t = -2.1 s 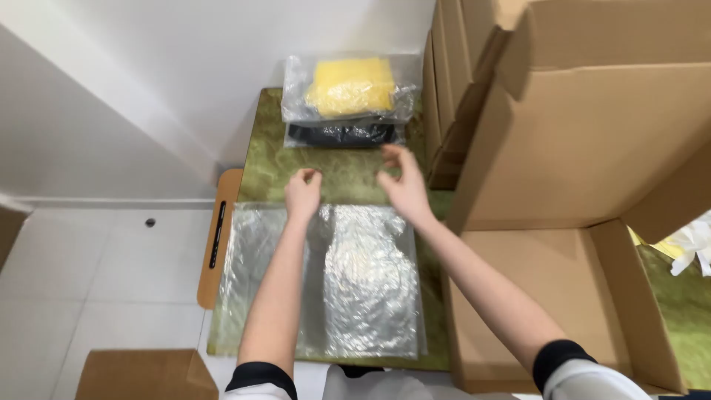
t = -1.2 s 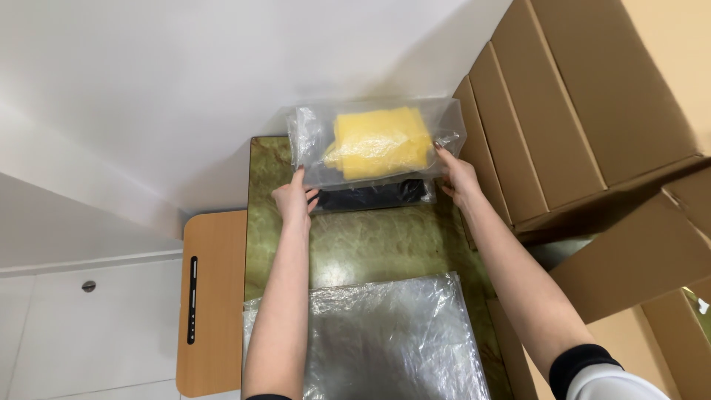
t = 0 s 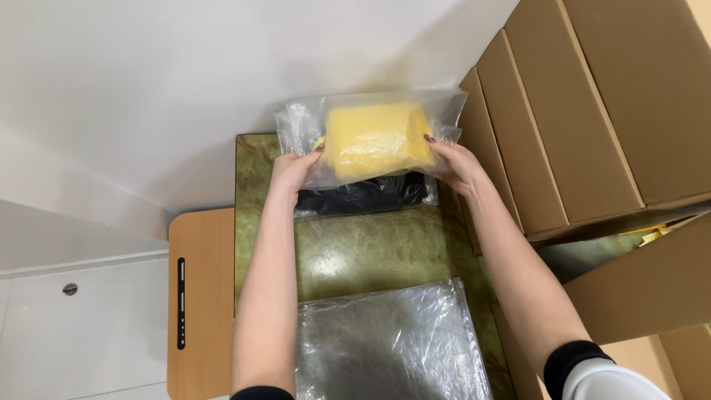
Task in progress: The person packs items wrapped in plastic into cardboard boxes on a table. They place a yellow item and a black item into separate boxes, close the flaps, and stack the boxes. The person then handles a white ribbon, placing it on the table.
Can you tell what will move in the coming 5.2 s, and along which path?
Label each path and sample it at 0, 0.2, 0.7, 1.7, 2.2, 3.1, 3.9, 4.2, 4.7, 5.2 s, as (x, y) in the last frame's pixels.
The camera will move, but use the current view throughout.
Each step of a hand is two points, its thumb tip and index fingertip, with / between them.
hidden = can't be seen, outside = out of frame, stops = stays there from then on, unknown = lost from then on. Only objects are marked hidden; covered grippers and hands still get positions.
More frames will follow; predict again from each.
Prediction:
yellow garment in plastic bag: (373, 139) (375, 147) (380, 279) outside (639, 375) (629, 367) (629, 367) hidden hidden hidden
brown cardboard mailer box: (650, 322) (650, 322) (650, 322) (650, 322) (650, 322) (650, 322) (664, 359) outside outside (628, 389)
left hand: (319, 150)/(310, 158) (326, 160)/(316, 162) (306, 313)/(298, 311) outside (598, 398)/(579, 386) outside outside outside outside outside
right hand: (425, 140)/(427, 141) (430, 148)/(432, 148) (446, 275)/(448, 269) outside (699, 385)/(686, 371) outside outside outside outside outside

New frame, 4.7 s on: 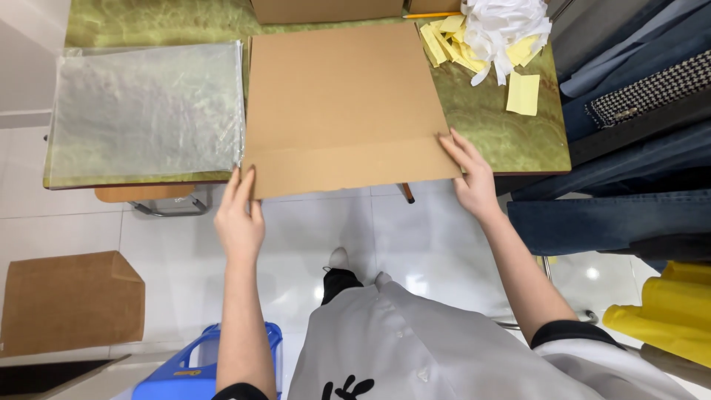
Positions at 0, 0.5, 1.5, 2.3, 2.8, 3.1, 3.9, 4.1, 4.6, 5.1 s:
brown cardboard mailer box: (347, 109) (346, 109) (348, 57) (339, 1) (330, 2) outside (337, 14) (338, 29) (348, 102) (349, 107)
left hand: (252, 199)/(252, 170) (271, 205)/(272, 168) (174, 31)/(202, 19) outside outside outside outside (216, 14)/outside (241, 136)/(226, 116) (325, 149)/(311, 122)
right hand: (459, 173)/(441, 138) (439, 184)/(426, 151) outside outside outside outside outside (444, 8)/outside (439, 115)/(458, 82) (351, 139)/(363, 112)

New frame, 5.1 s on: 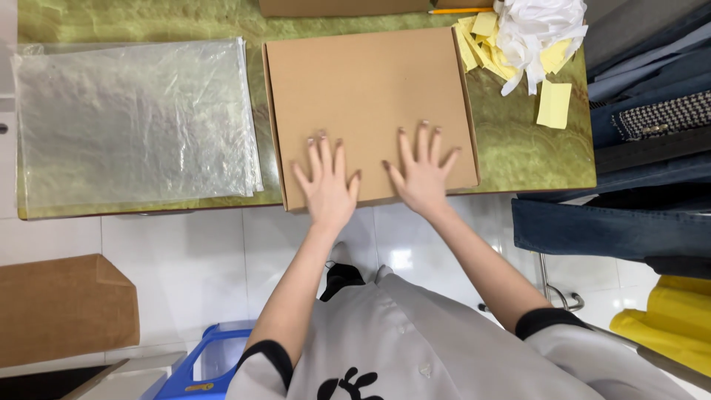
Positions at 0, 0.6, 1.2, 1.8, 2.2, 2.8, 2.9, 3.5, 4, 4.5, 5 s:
brown cardboard mailer box: (371, 113) (371, 118) (370, 126) (388, 171) (407, 184) outside outside outside outside outside outside
left hand: (357, 174)/(341, 143) (331, 159)/(312, 129) (299, 181)/(281, 175) (313, 244)/(285, 216) (314, 267)/(298, 229) (237, 197)/(157, 64) outside unknown
right hand: (386, 162)/(399, 131) (420, 141)/(447, 110) (450, 157)/(460, 143) (489, 227)/(500, 189) (540, 240)/(545, 196) outside outside outside outside outside outside

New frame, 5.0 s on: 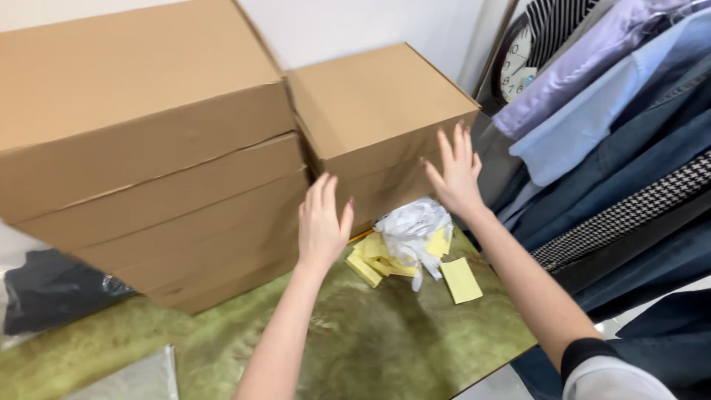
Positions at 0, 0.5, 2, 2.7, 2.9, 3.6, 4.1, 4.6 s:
brown cardboard mailer box: (380, 106) (385, 104) (461, 196) outside outside outside (274, 369) (268, 382)
left hand: (349, 204)/(335, 177) (361, 159)/(323, 152) (400, 296)/(371, 278) outside outside outside outside outside
right hand: (424, 164)/(438, 131) (475, 102)/(486, 90) (582, 200)/(565, 188) outside/(605, 393) outside/(564, 396) (399, 398)/(398, 377) (371, 390)/(387, 384) outside/(383, 395)

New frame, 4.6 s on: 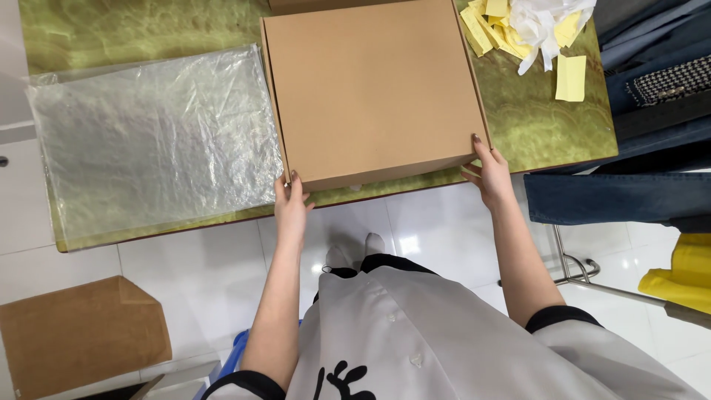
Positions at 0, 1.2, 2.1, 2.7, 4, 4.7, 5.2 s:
brown cardboard mailer box: (373, 94) (403, 77) (393, 21) outside outside (387, 8) (387, 8)
left hand: (296, 171)/(291, 171) (291, 93)/(268, 139) outside outside outside outside outside
right hand: (474, 135)/(476, 141) (607, 30)/(576, 67) outside outside outside outside outside

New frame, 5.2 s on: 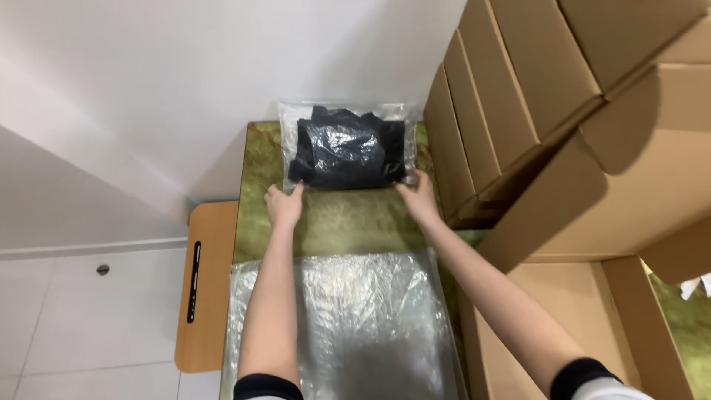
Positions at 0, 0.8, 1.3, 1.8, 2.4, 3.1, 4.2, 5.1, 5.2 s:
black garment in plastic bag: (348, 148) (350, 152) (345, 211) (343, 213) (382, 339) outside (568, 350) stops
brown cardboard mailer box: (600, 256) (600, 256) (600, 256) (600, 256) (600, 256) (600, 256) (600, 256) (613, 327) (633, 349)
left hand: (303, 184)/(276, 188) (306, 177)/(298, 185) (292, 227)/(281, 238) (302, 216)/(293, 225) (313, 351)/(305, 361) outside (610, 276)/(602, 268) (596, 382)/(582, 378) outside
right hand: (396, 187)/(413, 173) (407, 168)/(407, 173) (406, 204)/(420, 200) (387, 191)/(391, 194) (444, 306)/(444, 309) outside outside outside outside

